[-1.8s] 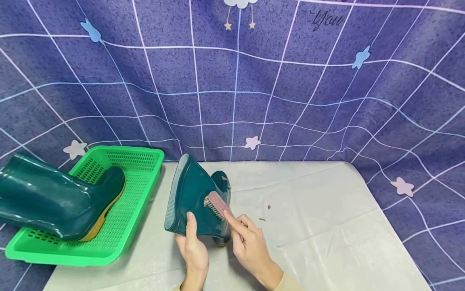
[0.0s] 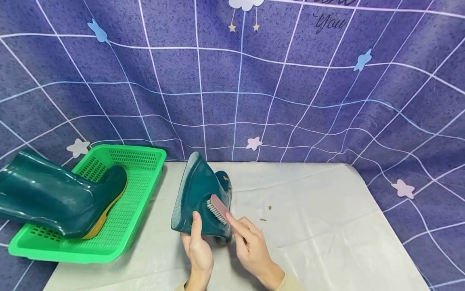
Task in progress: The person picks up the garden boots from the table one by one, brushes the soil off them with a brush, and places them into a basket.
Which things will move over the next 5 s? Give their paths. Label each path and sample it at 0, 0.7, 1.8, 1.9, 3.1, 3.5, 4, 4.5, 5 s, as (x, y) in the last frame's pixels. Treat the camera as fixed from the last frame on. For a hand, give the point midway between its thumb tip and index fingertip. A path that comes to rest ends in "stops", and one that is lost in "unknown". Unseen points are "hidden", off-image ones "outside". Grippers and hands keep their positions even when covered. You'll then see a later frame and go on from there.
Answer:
teal rubber garden boot: (203, 201) (202, 202) (197, 204) (197, 204) (192, 206) stops
pink scrubbing brush: (224, 213) (231, 208) (220, 214) (222, 213) (237, 197) (238, 194) (242, 194) (237, 195) (232, 196)
left hand: (190, 205) (187, 206) (189, 209) (188, 209) (171, 210) stops
right hand: (227, 220) (232, 214) (223, 222) (224, 220) (234, 200) (236, 198) (238, 199) (236, 200) (233, 200)

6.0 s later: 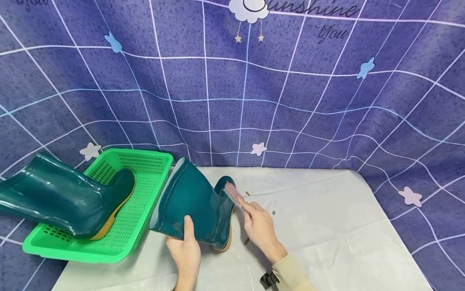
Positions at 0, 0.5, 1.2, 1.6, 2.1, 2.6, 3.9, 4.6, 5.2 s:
pink scrubbing brush: (237, 198) (247, 196) (239, 191) (238, 191) (237, 190) (238, 190) (242, 190) (247, 189) (242, 192)
right hand: (238, 203) (242, 200) (236, 193) (234, 194) (235, 193) (236, 193) (240, 193) (244, 192) (241, 195)

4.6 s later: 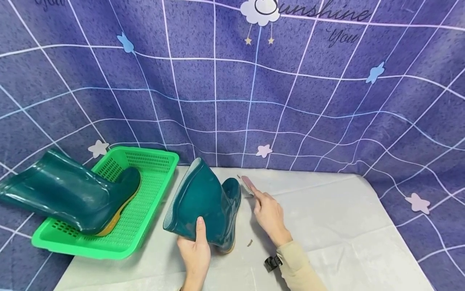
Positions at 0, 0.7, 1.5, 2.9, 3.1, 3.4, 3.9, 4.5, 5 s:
teal rubber garden boot: (207, 209) (207, 208) (207, 208) (214, 218) (212, 217) (210, 213) (215, 214) (219, 220) (228, 229)
pink scrubbing brush: (251, 190) (247, 193) (249, 197) (260, 197) (251, 208) (249, 211) (250, 215) (253, 213) (258, 203)
left hand: (193, 213) (193, 213) (193, 213) (183, 205) (183, 203) (170, 193) (201, 202) (216, 188) (211, 184)
right hand: (248, 193) (245, 196) (245, 201) (259, 205) (250, 211) (246, 215) (248, 217) (252, 214) (259, 208)

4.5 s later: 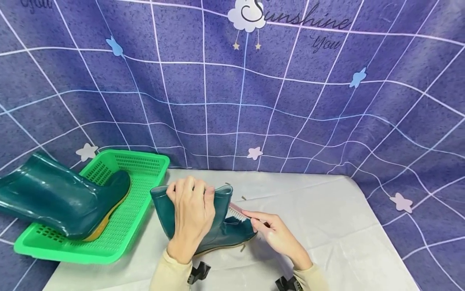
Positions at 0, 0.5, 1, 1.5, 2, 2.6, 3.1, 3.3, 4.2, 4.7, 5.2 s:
teal rubber garden boot: (207, 221) (216, 230) (219, 232) (213, 226) (211, 209) (205, 210) stops
pink scrubbing brush: (243, 214) (248, 205) (241, 208) (241, 208) (246, 202) (227, 206) (220, 208) (225, 205) (224, 206) (221, 207) (217, 208)
left hand: (204, 190) (199, 185) (212, 201) (205, 200) (186, 192) (176, 191) stops
right hand: (242, 216) (249, 209) (242, 212) (242, 212) (247, 206) (228, 210) (220, 214) (223, 211) (222, 213) stops

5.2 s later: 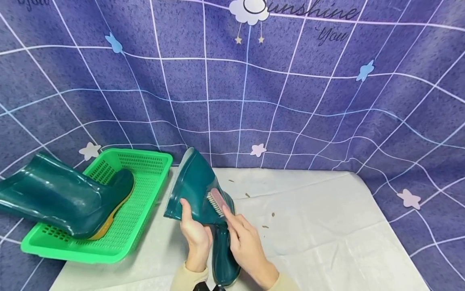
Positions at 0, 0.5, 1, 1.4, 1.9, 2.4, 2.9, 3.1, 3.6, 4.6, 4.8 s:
pink scrubbing brush: (221, 207) (222, 208) (225, 206) (223, 208) (226, 206) (232, 205) (232, 203) (229, 206) (229, 206) (244, 210) (248, 207)
right hand: (224, 213) (223, 215) (225, 214) (223, 215) (225, 214) (230, 211) (231, 211) (231, 212) (232, 212) (241, 213) (244, 212)

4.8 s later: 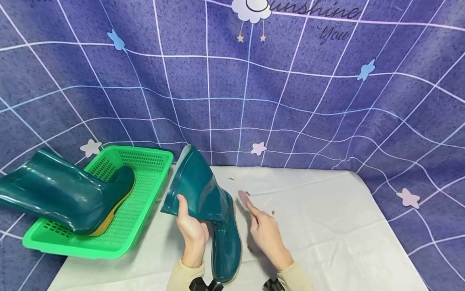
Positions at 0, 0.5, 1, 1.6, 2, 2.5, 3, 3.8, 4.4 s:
teal rubber garden boot: (208, 205) (197, 206) (216, 207) (219, 210) (217, 212) (222, 215) (218, 205) (203, 200) (188, 195)
pink scrubbing brush: (248, 205) (251, 201) (236, 202) (242, 213) (257, 216) (273, 222) (278, 225) (281, 227) (282, 228)
left hand: (177, 188) (167, 188) (209, 186) (212, 172) (200, 179) (200, 191) (194, 198) (179, 199) (164, 192)
right hand: (244, 210) (246, 206) (235, 204) (235, 211) (252, 214) (271, 223) (277, 225) (280, 227) (281, 228)

